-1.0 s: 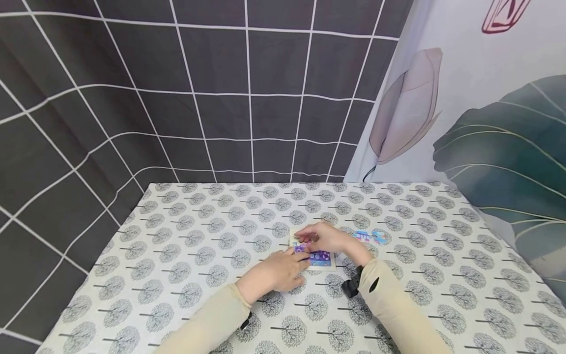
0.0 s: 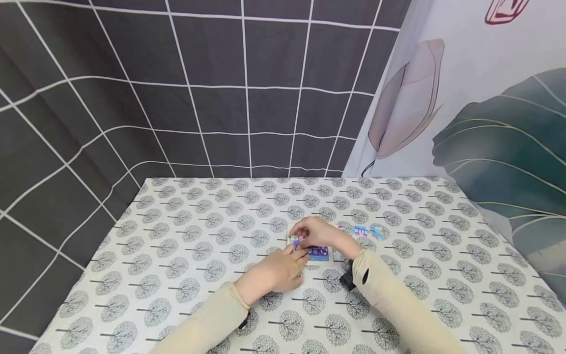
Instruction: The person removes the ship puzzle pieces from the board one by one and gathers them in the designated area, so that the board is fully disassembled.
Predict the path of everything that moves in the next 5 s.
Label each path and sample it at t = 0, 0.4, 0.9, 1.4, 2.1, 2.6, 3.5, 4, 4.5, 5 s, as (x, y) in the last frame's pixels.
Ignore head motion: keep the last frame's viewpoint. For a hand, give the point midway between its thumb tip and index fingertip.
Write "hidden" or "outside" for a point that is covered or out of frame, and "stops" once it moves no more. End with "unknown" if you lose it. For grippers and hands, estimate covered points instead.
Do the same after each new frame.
blue and purple puzzle piece: (295, 241) (296, 243) (299, 240) (307, 239) (329, 240) (341, 243) (344, 248) stops
right hand: (298, 244) (297, 244) (301, 240) (309, 239) (333, 243) (344, 247) (345, 250) (345, 250) (343, 249) (342, 238)

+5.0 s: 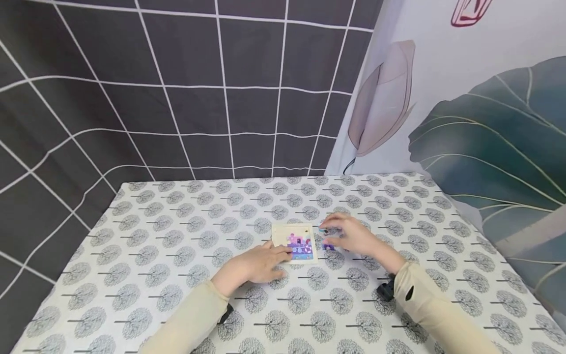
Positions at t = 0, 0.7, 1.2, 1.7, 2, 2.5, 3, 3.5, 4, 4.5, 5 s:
pink puzzle piece: (294, 241) (294, 241) (291, 240) (292, 240) (292, 240) (293, 238) (293, 236) (293, 236) (296, 232) (311, 235) (325, 237)
left hand: (293, 266) (304, 263) stops
right hand: (325, 235) (303, 228) (293, 236) (295, 240) (295, 240) (296, 241) (296, 242) (295, 241) (298, 236) (312, 238) (327, 241)

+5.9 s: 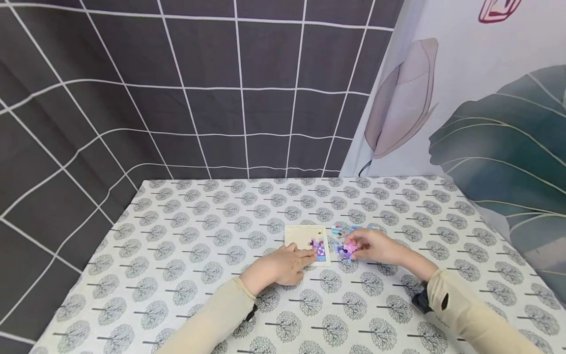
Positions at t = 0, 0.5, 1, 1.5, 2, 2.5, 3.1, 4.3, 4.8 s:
left hand: (315, 265) (315, 265) (316, 266) (315, 266) (315, 266) (315, 266) (316, 264) (315, 265) (314, 278)
right hand: (353, 253) (361, 251) (364, 251) (364, 251) (363, 251) (358, 247) (336, 241) (318, 247) (319, 248)

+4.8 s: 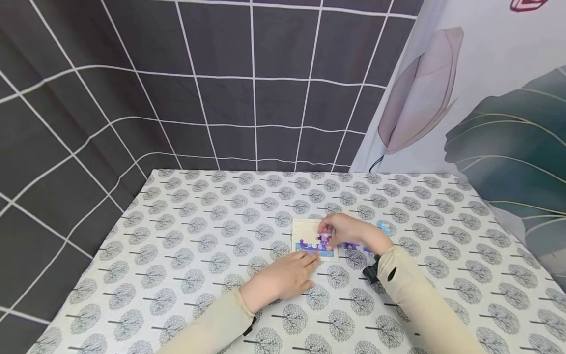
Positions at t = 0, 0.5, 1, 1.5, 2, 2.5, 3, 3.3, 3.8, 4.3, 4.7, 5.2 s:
purple and white puzzle piece: (325, 239) (325, 238) (326, 237) (326, 237) (331, 233) (344, 235) (360, 239) (372, 239) (384, 242) (389, 246) stops
right hand: (327, 243) (328, 242) (329, 242) (329, 240) (336, 233) (349, 236) (368, 241) (379, 241) (391, 243) (397, 248) stops

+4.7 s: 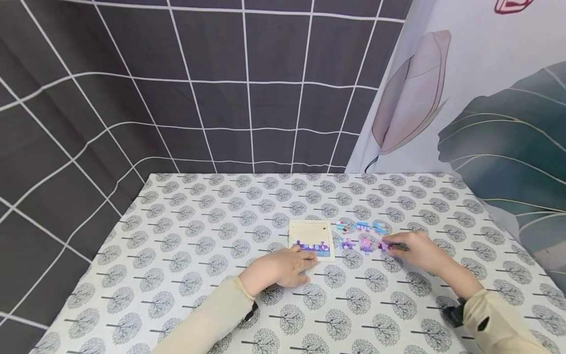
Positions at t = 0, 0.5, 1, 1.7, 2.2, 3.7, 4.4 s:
right hand: (391, 247) (391, 247) (391, 248) (391, 247) (374, 236) (307, 233) (297, 246)

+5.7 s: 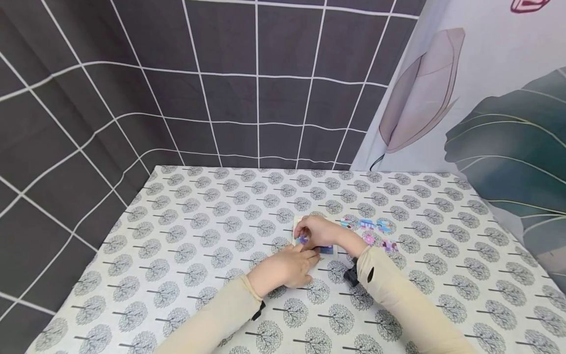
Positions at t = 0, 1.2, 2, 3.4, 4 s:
blue corner puzzle piece: (302, 239) (306, 233) (323, 237) (352, 255) (354, 256)
right hand: (303, 247) (306, 238) (325, 240) (355, 258) (354, 259)

